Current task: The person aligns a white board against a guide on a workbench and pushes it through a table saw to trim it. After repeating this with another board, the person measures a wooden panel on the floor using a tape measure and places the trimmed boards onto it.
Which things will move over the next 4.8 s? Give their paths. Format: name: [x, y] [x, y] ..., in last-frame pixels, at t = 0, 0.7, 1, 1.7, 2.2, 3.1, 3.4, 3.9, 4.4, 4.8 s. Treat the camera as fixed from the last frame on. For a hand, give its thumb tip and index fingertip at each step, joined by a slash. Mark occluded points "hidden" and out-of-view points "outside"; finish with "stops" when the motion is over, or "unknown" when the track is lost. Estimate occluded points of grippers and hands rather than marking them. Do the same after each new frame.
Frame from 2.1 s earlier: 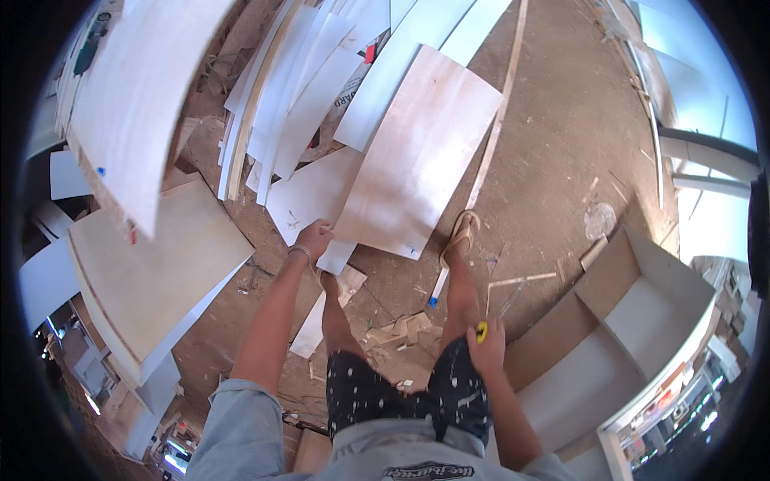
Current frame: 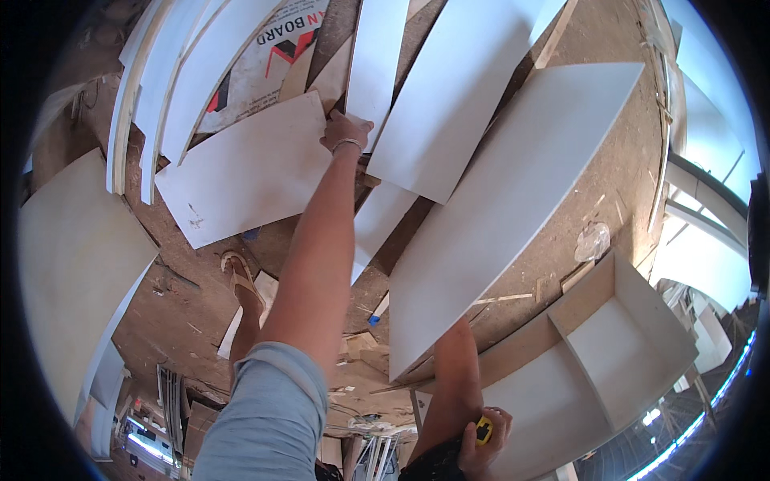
long white laminated board: [377, 54] [292, 69] [145, 448] outside hidden [112, 442] [94, 421] hidden hidden hidden
yellow tape measure: [484, 429] [429, 408] [416, 423] outside outside [114, 453] [95, 427] hidden hidden hidden
left hand: [370, 123]/[335, 112] [204, 344]/[182, 293] outside/[176, 468] outside outside outside [150, 456]/[150, 454] [76, 398]/[71, 395] unknown
right hand: [471, 426]/[485, 413] [420, 412]/[438, 396] [403, 432]/[414, 417] outside unknown

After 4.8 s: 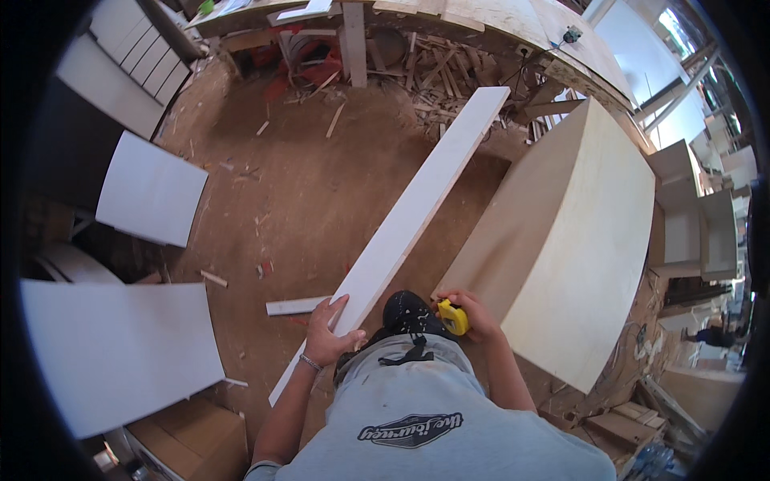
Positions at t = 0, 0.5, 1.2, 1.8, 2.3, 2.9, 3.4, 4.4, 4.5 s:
long white laminated board: [397, 234] [421, 66] outside [480, 13] [473, 31] [446, 42] stops
yellow tape measure: [451, 316] [483, 117] [505, 28] [510, 27] [510, 27] [513, 25] [522, 29] stops
left hand: [364, 336]/[346, 299] [378, 127]/[367, 104] [442, 16]/[425, 8] [490, 36]/[472, 21] [482, 60]/[469, 41] [461, 80]/[443, 59] [459, 71]/[442, 51] [413, 95]/[392, 115] [406, 125]/[391, 148]
right hand: [452, 296]/[440, 296] [496, 105]/[481, 104] [499, 30]/[507, 26] [552, 81]/[545, 78] [553, 73]/[545, 68] [506, 29]/[508, 23] [454, 24]/[460, 19] [455, 12]/[459, 9] [456, 11]/[460, 9]

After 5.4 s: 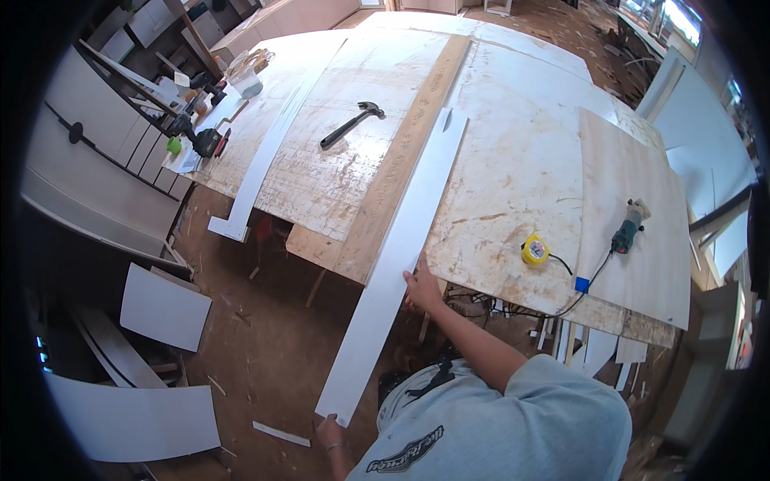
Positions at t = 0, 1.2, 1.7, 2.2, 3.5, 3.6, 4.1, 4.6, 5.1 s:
long white laminated board: [401, 250] [419, 199] [445, 158] [450, 126] [465, 82] [466, 81] [465, 82] [466, 88] [468, 79]
left hand: [336, 417]/[335, 420] [352, 360]/[360, 350] [381, 303]/[385, 292] [402, 235]/[405, 235] [351, 70]/[354, 73] [380, 56]/[380, 59] [457, 80]/[454, 81] [456, 89]/[460, 88] [455, 88]/[458, 88]
right hand: [408, 274]/[427, 250] [400, 291]/[421, 263] [425, 223]/[439, 202] [426, 243]/[428, 230] [451, 163]/[453, 158] [452, 162]/[454, 156] [453, 159]/[458, 155] [458, 153]/[461, 152] [461, 142]/[464, 136]

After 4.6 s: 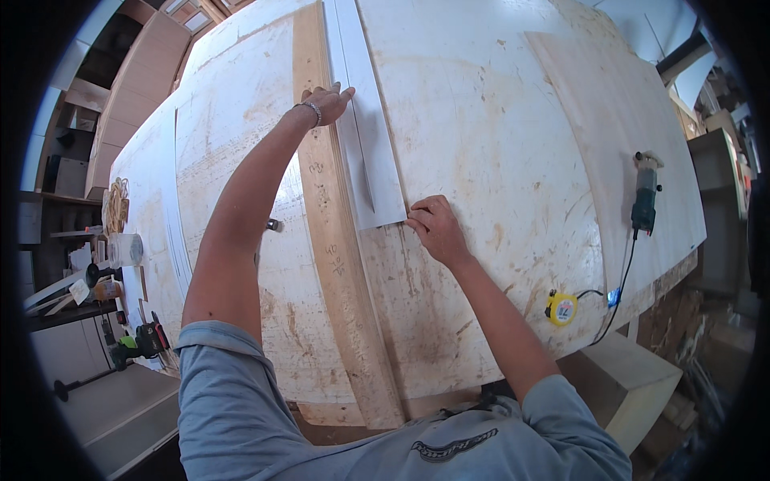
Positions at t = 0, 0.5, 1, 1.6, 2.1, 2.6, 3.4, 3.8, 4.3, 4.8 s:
long white laminated board: [361, 96] [359, 86] [387, 56] [410, 58] [414, 55] [425, 58] [453, 265] [440, 382] [414, 406] [409, 381]
narrow wooden offcut strip: hidden [340, 130] [336, 82] [328, 59] [326, 47] [245, 77] [209, 262] stops
left hand: [344, 99]/[348, 90] [342, 99]/[345, 91] [350, 106]/[333, 83] [340, 58]/[331, 39] [331, 73]/[331, 54] [212, 196]/[200, 177] [429, 410]/[417, 393] outside outside [451, 475]/[428, 473]
right hand: [411, 221]/[414, 217] [405, 201]/[405, 188] [426, 145]/[435, 126] [468, 171]/[480, 152] [468, 169]/[481, 150] [480, 198]/[498, 179] [478, 395]/[473, 372] [466, 331]/[474, 292] [412, 370]/[413, 337] [404, 328]/[404, 294]

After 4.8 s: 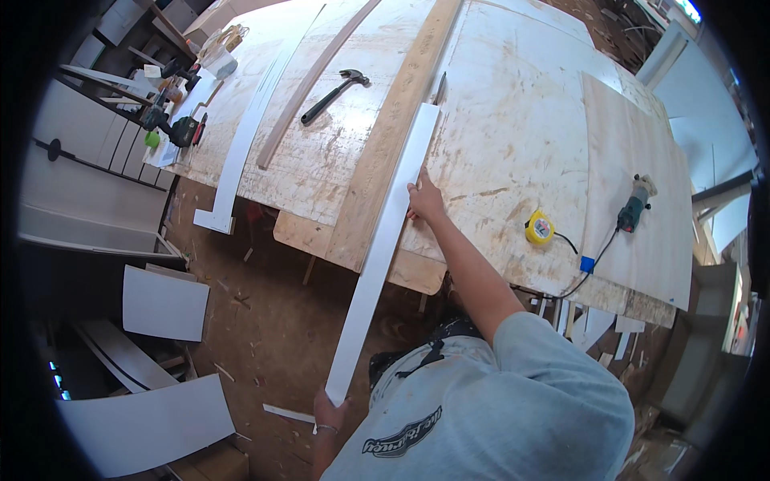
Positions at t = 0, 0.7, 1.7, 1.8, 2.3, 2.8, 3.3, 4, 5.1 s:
long white laminated board: [385, 243] [396, 207] [400, 187] [401, 191] [403, 189] [413, 151] [419, 143] [421, 127] [426, 116]
left hand: [351, 401]/[330, 386] [360, 366]/[337, 348] [354, 339]/[324, 330] [346, 348]/[321, 344] [363, 360]/[363, 361] [371, 310]/[372, 308] [372, 314]/[372, 297] [381, 285]/[380, 267] [387, 258]/[388, 245]
right hand: [411, 186]/[425, 165] [385, 255]/[406, 226] [404, 203]/[422, 178] [404, 202]/[421, 177] [383, 279]/[404, 244] [401, 213]/[418, 186] [391, 254]/[409, 223] [402, 216]/[417, 190] [407, 191]/[420, 171]

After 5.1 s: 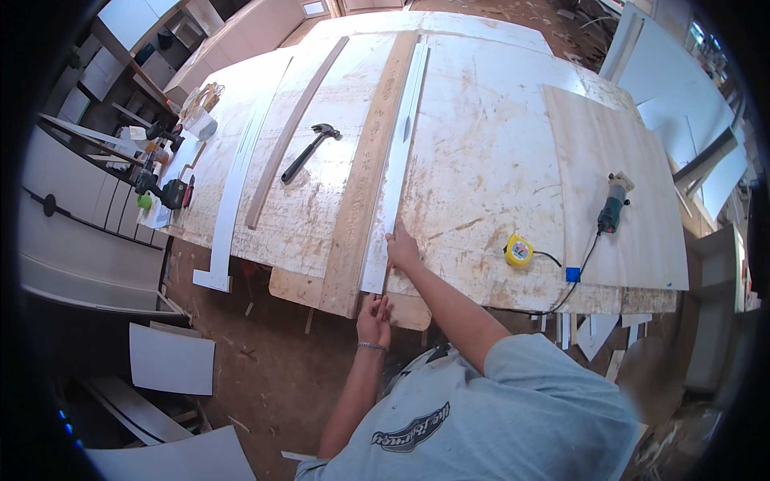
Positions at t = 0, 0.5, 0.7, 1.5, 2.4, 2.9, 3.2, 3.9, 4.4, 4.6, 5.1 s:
long white laminated board: [397, 162] [398, 147] [403, 140] [408, 109] [411, 108] [408, 101] [407, 98] [409, 103] [408, 99] [411, 97] [432, 108]
left hand: [377, 302]/[377, 289] [378, 271]/[380, 266] [380, 256]/[383, 255] [380, 215]/[383, 215] [374, 75]/[383, 72] [412, 90]/[418, 89] [416, 82]/[420, 80] [414, 74]/[417, 74] [412, 76]/[415, 79] [413, 78]/[414, 79] [422, 71]/[420, 69]
right hand: [389, 236]/[399, 215] [387, 228]/[398, 208] [388, 251]/[394, 233] [395, 214]/[395, 214] [406, 214]/[410, 215] [384, 199]/[383, 201] [380, 175]/[380, 176] [374, 171]/[378, 167] [368, 165]/[373, 165] [371, 160]/[373, 161] [369, 171]/[373, 167]

